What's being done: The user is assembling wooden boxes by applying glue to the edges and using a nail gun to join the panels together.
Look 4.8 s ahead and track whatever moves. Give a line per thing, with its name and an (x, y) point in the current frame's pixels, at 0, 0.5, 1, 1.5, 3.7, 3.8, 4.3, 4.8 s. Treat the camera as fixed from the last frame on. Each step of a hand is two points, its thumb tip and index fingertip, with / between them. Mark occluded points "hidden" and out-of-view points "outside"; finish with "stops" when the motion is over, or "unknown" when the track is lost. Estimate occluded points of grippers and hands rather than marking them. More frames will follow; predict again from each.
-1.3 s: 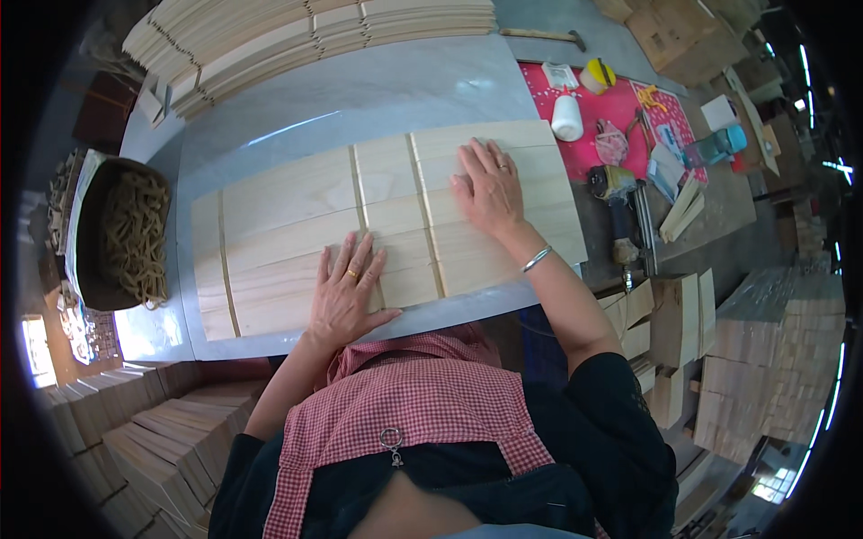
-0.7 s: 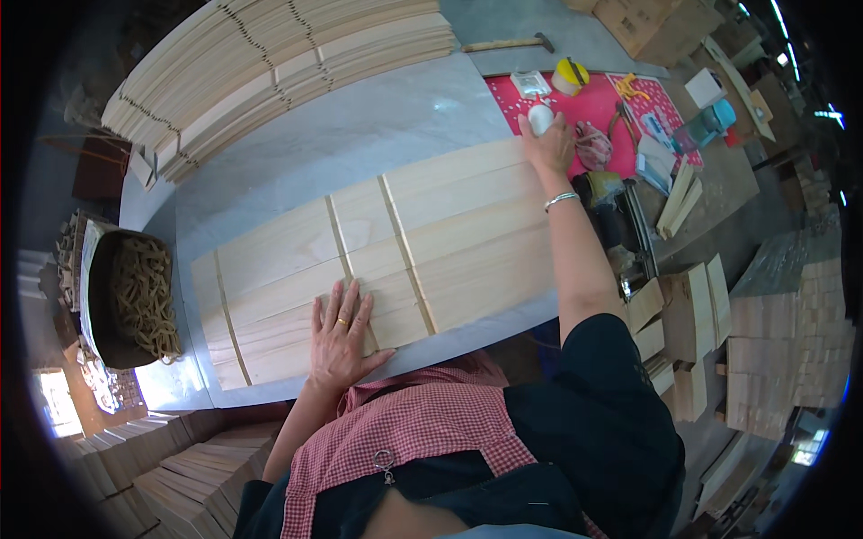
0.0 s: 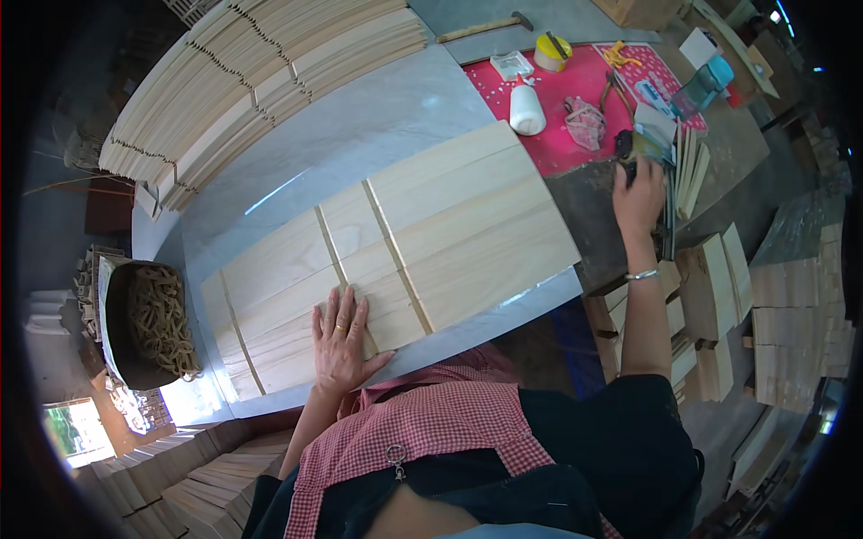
set of grooved wooden panels: (378, 264) (370, 241) (364, 218) hidden hidden hidden (367, 220) (367, 221)
white glue bottle with red nozzle: (526, 108) (529, 99) (568, 105) (534, 101) (597, 200) (594, 193) (566, 150) (545, 116)
right hand: (614, 169)/(630, 156) (517, 105)/(541, 97) (575, 101)/(583, 105) (541, 87)/(550, 105) (608, 193)/(611, 199) (605, 186)/(611, 191) (575, 140)/(582, 150) (552, 104)/(562, 119)

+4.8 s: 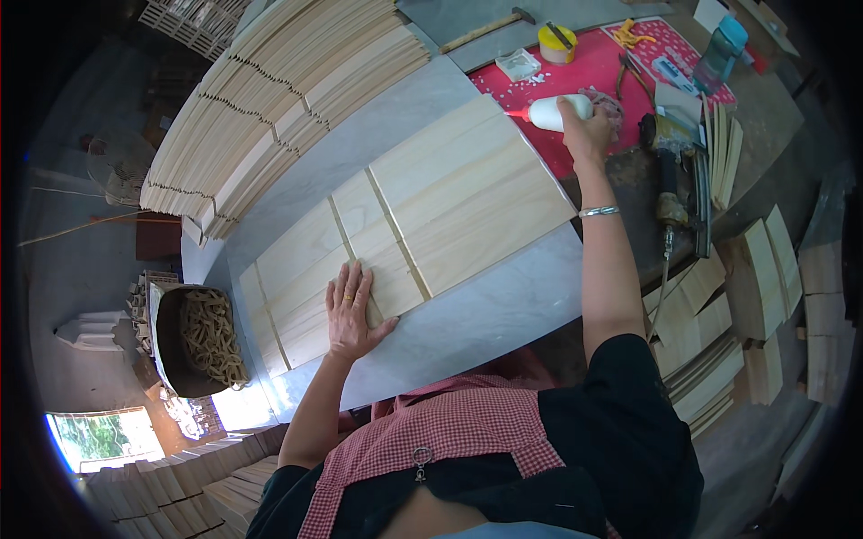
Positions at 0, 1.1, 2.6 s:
white glue bottle with red nozzle: (558, 112) (546, 91) (554, 89)
right hand: (561, 98)/(578, 112) (508, 97)/(496, 85) (555, 81)/(573, 65)

